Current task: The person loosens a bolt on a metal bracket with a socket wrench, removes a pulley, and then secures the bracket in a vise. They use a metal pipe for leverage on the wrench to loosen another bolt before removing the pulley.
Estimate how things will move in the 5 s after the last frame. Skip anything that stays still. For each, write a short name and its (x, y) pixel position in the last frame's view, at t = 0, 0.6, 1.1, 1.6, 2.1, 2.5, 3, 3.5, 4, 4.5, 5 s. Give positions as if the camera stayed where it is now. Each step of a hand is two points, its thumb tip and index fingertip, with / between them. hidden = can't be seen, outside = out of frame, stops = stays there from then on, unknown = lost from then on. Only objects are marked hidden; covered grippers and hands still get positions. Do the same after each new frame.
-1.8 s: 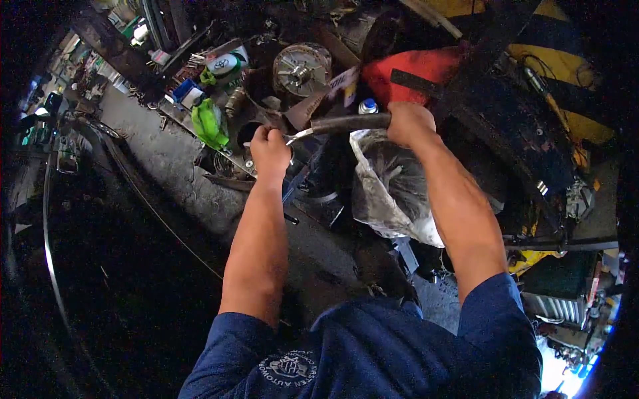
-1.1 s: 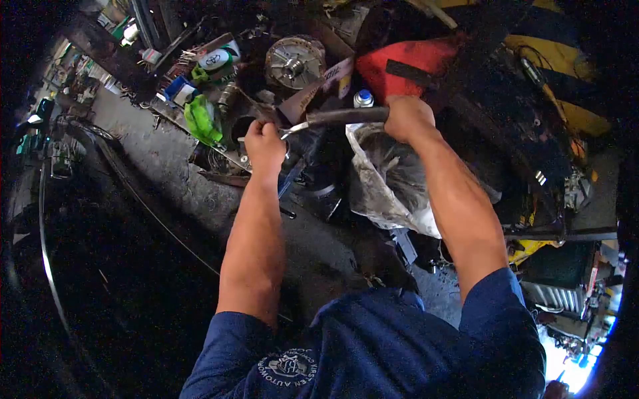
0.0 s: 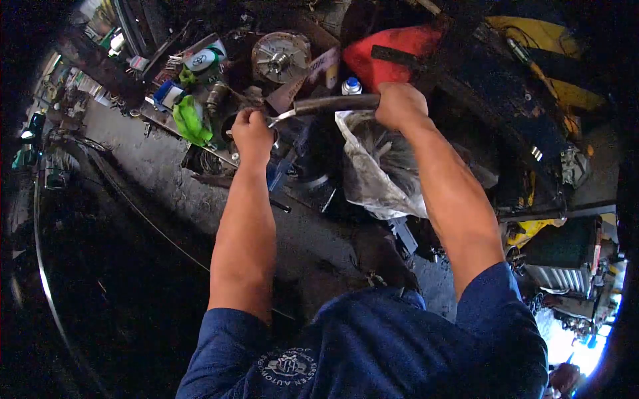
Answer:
metal pipe: (344, 102) (345, 104) (346, 104) (347, 108) (366, 104) (356, 70) (260, 102) (262, 81) (206, 129) (206, 137) (201, 142)
ratchet socket wrench: (283, 117) (283, 117) (282, 117) (281, 120) (287, 117) (295, 118) (267, 123) (259, 106) (223, 131) hidden hidden
metal vise handle: (281, 206) (281, 206) (281, 206) (281, 206) (281, 206) (281, 206) (272, 205) (263, 203) (255, 194) (232, 187) (233, 180)
left hand: (257, 115)/(264, 114) (255, 113)/(263, 112) (256, 112)/(263, 111) (257, 114)/(264, 113) (258, 113)/(264, 112) (263, 115)/(264, 115) (235, 133)/(235, 127) (253, 205)/(248, 199) (256, 193)/(246, 188) (210, 165)/(214, 168) (209, 164)/(216, 167)
right hand: (385, 105)/(384, 98) (388, 106)/(386, 99) (388, 107)/(386, 100) (389, 116)/(388, 109) (411, 103)/(409, 94) (378, 99)/(376, 90) (300, 119)/(307, 118) (269, 124)/(275, 113) (239, 131)/(238, 119) (239, 136)/(240, 119) (238, 133)/(237, 124)

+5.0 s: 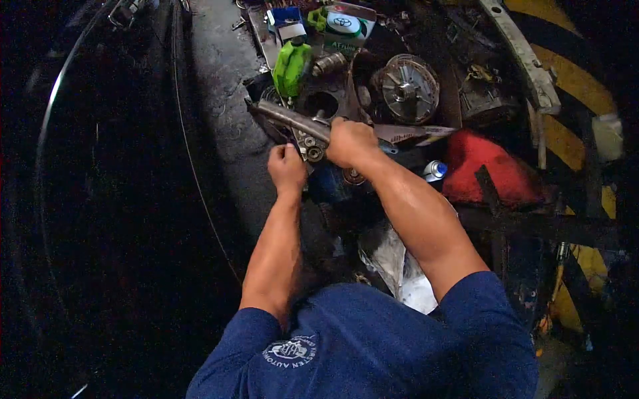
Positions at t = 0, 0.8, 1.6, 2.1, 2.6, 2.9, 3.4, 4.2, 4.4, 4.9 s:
metal pipe: (300, 122) (301, 120) (231, 95) (259, 100) (267, 120) (263, 123) (257, 151) (264, 135) (257, 125) (285, 148)
ratchet socket wrench: hidden (323, 117) (327, 130) (324, 131) (323, 132) (325, 131) (342, 220) (296, 225) (296, 222) (296, 214)
left hand: (289, 145)/(290, 149) (291, 144)/(272, 125) (240, 112)/(238, 100) (286, 116)/(279, 111) (283, 131)/(275, 128) (280, 127)/(275, 128) (276, 153)/(268, 148) (280, 134)/(273, 130) (279, 124)/(270, 120) (283, 111)/(274, 103)
right hand: (338, 148)/(342, 136) (339, 145)/(343, 132) (325, 154)/(344, 134) (332, 147)/(342, 134) (339, 144)/(341, 135) (331, 147)/(341, 133) (347, 235)/(347, 230) (300, 233)/(297, 223) (301, 233)/(298, 223) (302, 227)/(303, 221)

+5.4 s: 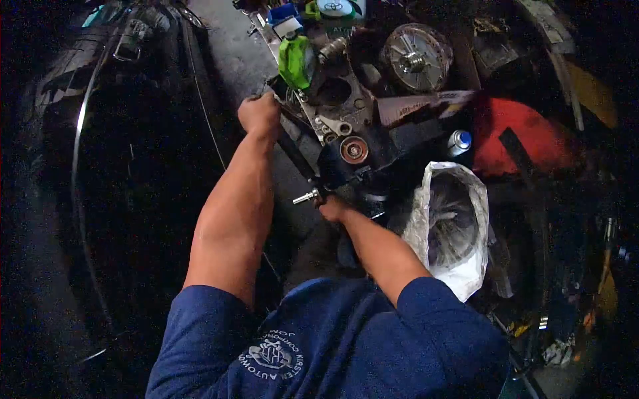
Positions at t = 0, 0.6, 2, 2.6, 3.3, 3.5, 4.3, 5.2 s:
metal pipe: (286, 143) (282, 134) (325, 186) (337, 220) (341, 233) (333, 243) (364, 139) (371, 104)
ratchet socket wrench: (313, 196) (336, 102) (325, 126) (331, 122) (397, 162) (410, 172) (380, 130) (402, 92)
metal bracket with pulley: (348, 141) (348, 141) (344, 146) (350, 149) (403, 206) (411, 220) (368, 184) (373, 142)
metal vise handle: (313, 181) (306, 170) (325, 189) (321, 179) (312, 173) stops
left hand: (270, 94)/(264, 101) (270, 91)/(266, 95) (322, 170)/(328, 171) (339, 209)/(346, 219) (352, 255)/(351, 254) (350, 253)/(349, 255) (345, 185)/(341, 172) (315, 120)/(316, 115)
right hand: (321, 209)/(320, 206) (348, 120)/(355, 118) (332, 130)/(336, 123) (341, 126)/(343, 118) (400, 175)/(400, 168) (410, 188)/(408, 183) (366, 161)/(357, 150) (385, 109)/(382, 107)

